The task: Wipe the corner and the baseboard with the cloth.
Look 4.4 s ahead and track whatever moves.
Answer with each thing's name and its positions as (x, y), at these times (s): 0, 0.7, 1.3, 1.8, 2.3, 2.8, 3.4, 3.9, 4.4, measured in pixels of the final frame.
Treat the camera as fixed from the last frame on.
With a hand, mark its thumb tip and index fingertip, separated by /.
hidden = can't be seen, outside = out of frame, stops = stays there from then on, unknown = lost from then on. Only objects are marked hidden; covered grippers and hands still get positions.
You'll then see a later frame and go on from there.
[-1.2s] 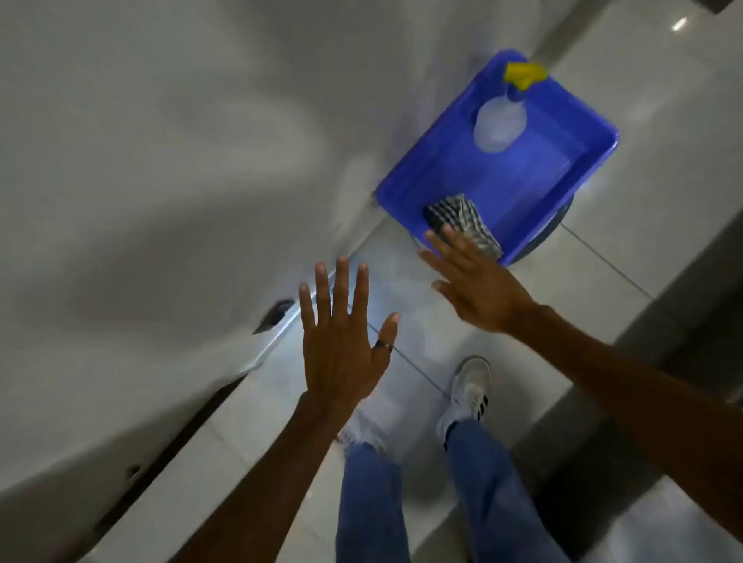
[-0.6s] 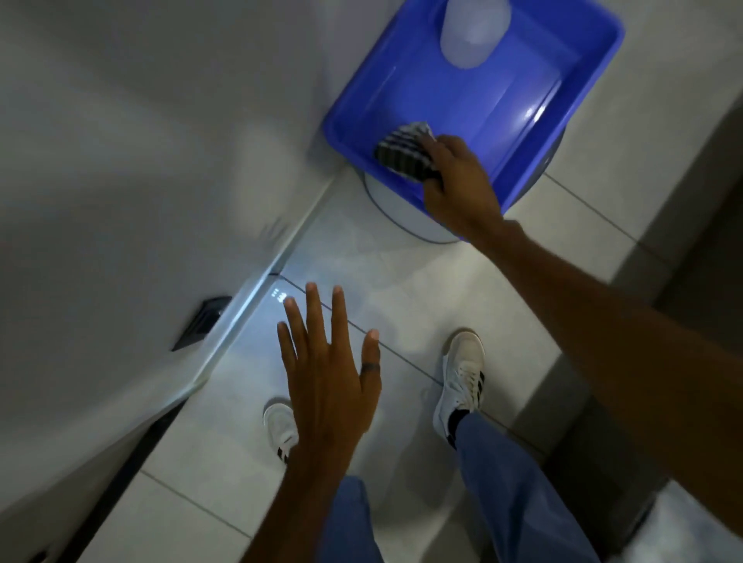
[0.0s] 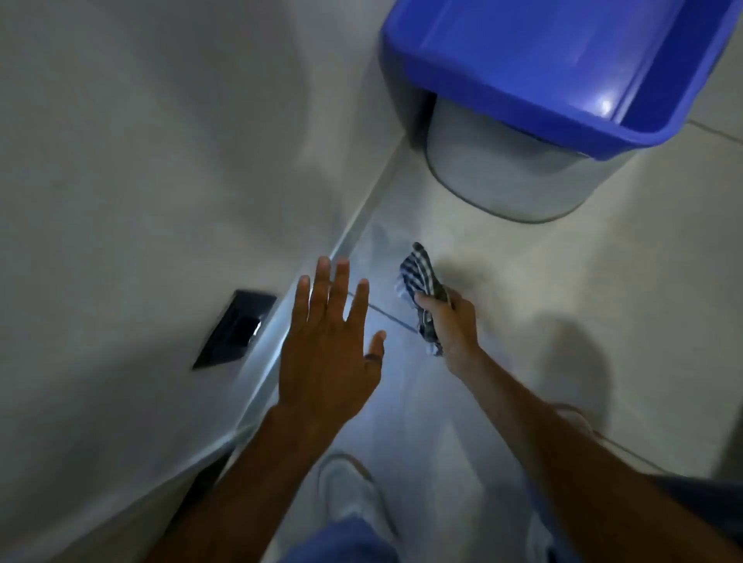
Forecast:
black and white checkered cloth: (423, 290) (379, 183) (396, 145) (332, 281) (389, 156) (322, 291) (388, 161) (275, 380) (334, 254)
left hand: (386, 330)/(362, 270) (353, 233)/(357, 168) (349, 225)/(359, 168) (343, 225)/(364, 171) (337, 226)/(356, 172) (295, 249)/(311, 187) (315, 249)/(332, 185) (299, 286)/(314, 226) (302, 279)/(318, 220)
right hand: (417, 299)/(421, 292) (370, 184)/(397, 170) (394, 158)/(410, 146) (304, 295)/(344, 271) (390, 150)/(409, 137) (302, 302)/(332, 276) (387, 166)/(404, 155) (249, 387)/(295, 351) (322, 260)/(349, 240)

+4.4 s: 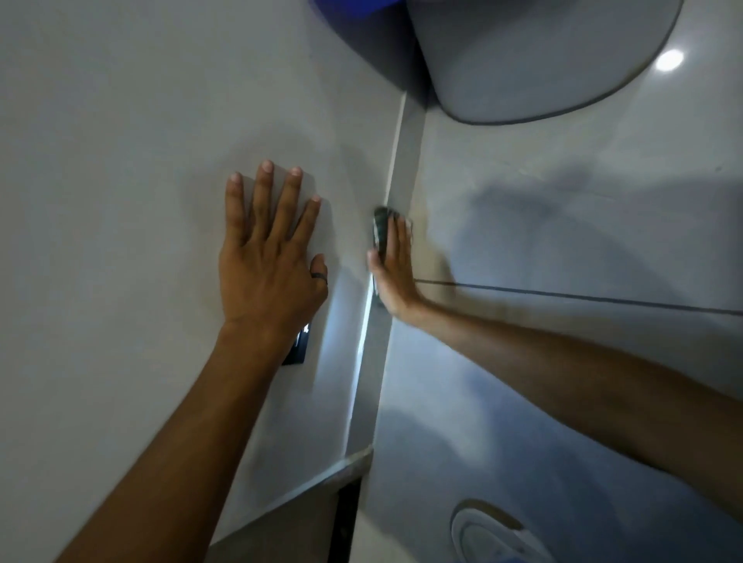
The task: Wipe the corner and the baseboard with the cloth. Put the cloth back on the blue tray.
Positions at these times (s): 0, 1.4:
black and white checkered cloth: (383, 241) outside
left hand: (327, 251)/(317, 183) outside
right hand: (369, 249)/(393, 222) outside

